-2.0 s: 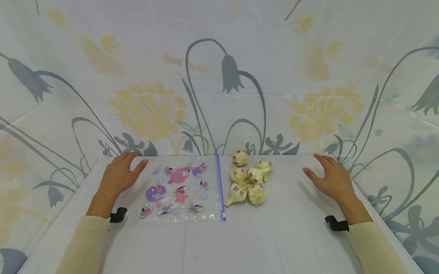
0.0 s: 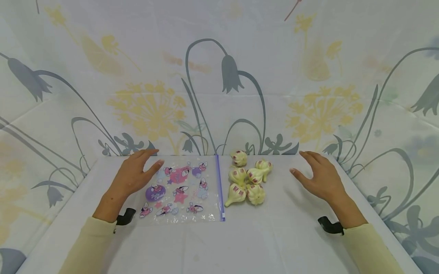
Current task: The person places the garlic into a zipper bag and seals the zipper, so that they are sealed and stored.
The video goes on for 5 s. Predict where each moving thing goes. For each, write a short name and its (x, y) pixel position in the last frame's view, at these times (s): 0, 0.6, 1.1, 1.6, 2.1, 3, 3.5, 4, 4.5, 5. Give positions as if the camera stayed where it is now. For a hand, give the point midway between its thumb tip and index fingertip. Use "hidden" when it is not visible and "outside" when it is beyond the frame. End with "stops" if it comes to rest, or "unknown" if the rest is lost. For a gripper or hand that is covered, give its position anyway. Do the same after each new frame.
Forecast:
left hand: (163, 156) (168, 158) (174, 160) (178, 162) (184, 165) (194, 174) (196, 180) (197, 194) unknown
right hand: (297, 162) (293, 163) (287, 165) (282, 166) (278, 168) (263, 177) (255, 180) (247, 184) (239, 189) (234, 193)

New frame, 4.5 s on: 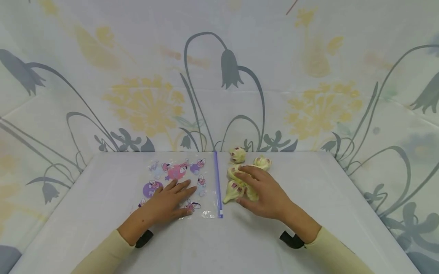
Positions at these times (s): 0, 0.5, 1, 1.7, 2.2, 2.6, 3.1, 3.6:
clear cartoon-printed zipper bag: (177, 186) (175, 186) (172, 189) (168, 192) hidden hidden hidden (163, 192)
right hand: (237, 186) (233, 190) (229, 193) (222, 198) (217, 204) (213, 210) stops

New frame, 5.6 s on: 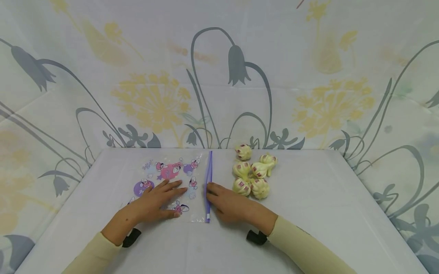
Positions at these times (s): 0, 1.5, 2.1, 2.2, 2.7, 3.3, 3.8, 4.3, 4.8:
right hand: (211, 199) (212, 206) (208, 208) stops

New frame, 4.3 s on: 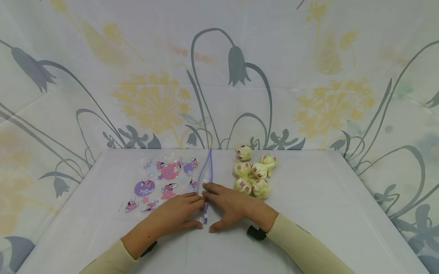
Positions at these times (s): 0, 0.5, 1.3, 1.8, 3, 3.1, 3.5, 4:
right hand: (208, 210) (209, 209) (208, 210) (212, 199) (234, 175) (236, 173) (243, 168) (250, 165)

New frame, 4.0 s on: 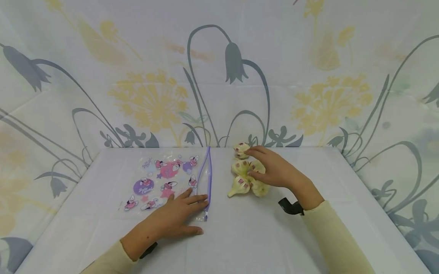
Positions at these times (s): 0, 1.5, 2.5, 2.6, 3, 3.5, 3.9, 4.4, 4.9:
garlic bulb with purple marks: (257, 167) (258, 167) (259, 166) (259, 165) (259, 164) (257, 163) (251, 164) (245, 163) (236, 165)
right hand: (248, 163) (254, 166) (255, 165) (255, 165) (254, 163) (250, 163) (245, 163) (239, 162) (229, 165)

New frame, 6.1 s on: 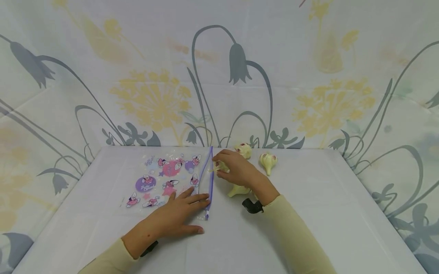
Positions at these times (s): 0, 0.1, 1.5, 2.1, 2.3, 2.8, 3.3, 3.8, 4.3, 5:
garlic bulb with purple marks: (223, 165) (222, 165) (212, 169) (209, 169) (208, 168) (205, 166) (203, 165) (201, 164) (202, 162) (198, 163)
right hand: (217, 166) (216, 166) (211, 167) (209, 166) (211, 167) (209, 165) (208, 164) (206, 164) stops

